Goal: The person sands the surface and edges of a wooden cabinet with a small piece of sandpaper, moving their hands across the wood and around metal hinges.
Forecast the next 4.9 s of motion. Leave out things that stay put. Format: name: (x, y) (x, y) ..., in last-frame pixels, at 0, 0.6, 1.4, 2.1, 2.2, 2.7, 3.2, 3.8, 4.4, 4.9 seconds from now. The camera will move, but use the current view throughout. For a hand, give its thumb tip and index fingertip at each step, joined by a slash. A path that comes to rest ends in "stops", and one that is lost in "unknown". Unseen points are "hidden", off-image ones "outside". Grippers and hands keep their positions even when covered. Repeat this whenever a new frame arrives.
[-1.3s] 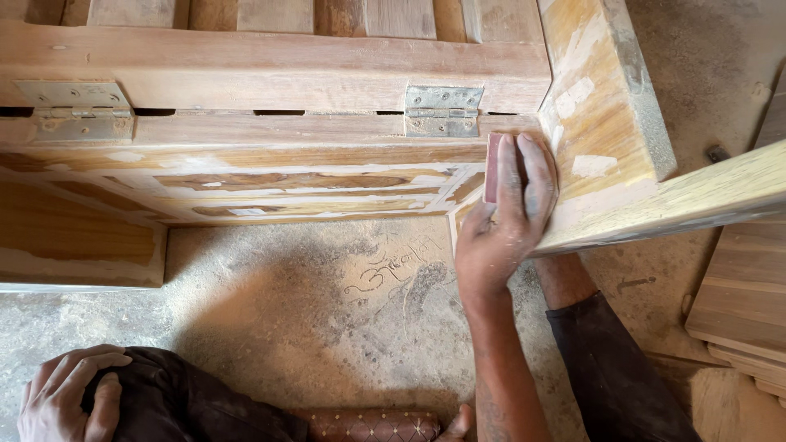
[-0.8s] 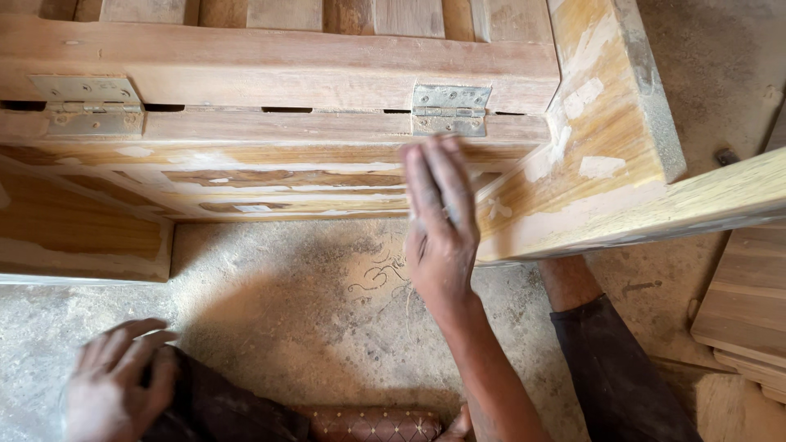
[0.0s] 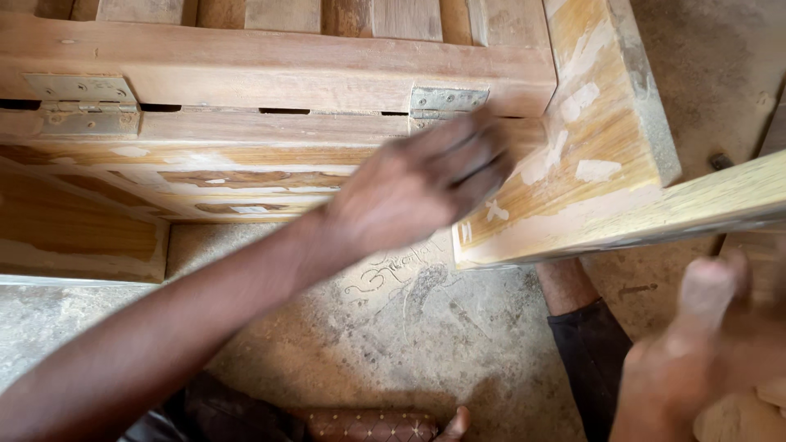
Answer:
small reddish piece of sandpaper: (479, 113) (537, 67) (536, 68) (540, 80) (520, 71) (508, 63) (519, 64) (534, 65) (547, 52) (569, 47)
left hand: (449, 153)/(501, 149) (472, 109)/(477, 98) (495, 190)/(513, 139) (456, 134)/(467, 128) (442, 141)/(460, 130) (434, 125)/(448, 120) (431, 132)/(446, 124) (464, 134)/(481, 121) (463, 129)/(481, 124) (468, 118)/(486, 111)
right hand: (654, 264)/(722, 229) (688, 240)/(678, 203) (683, 246)/(673, 200) (680, 245)/(682, 197) (679, 250)/(685, 197) (683, 248)/(669, 205) (681, 233)/(679, 184) (700, 245)/(687, 202) (703, 241)/(695, 206) (709, 238)/(684, 211)

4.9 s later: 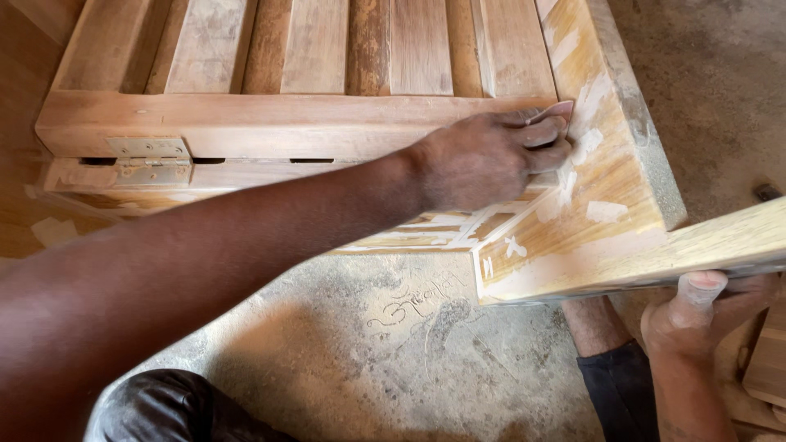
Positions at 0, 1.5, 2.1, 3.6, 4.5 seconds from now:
small reddish piece of sandpaper: (559, 112) (520, 104) (561, 117) (560, 123) (528, 124)
left hand: (472, 172)/(488, 166) (467, 159)/(489, 157) (496, 168)/(537, 158) (482, 173)/(487, 165) (469, 183)/(480, 171)
right hand: (696, 289)/(684, 260) (693, 294)/(705, 235) (693, 292)/(690, 252) (686, 287)/(691, 241) (693, 294)/(702, 244)

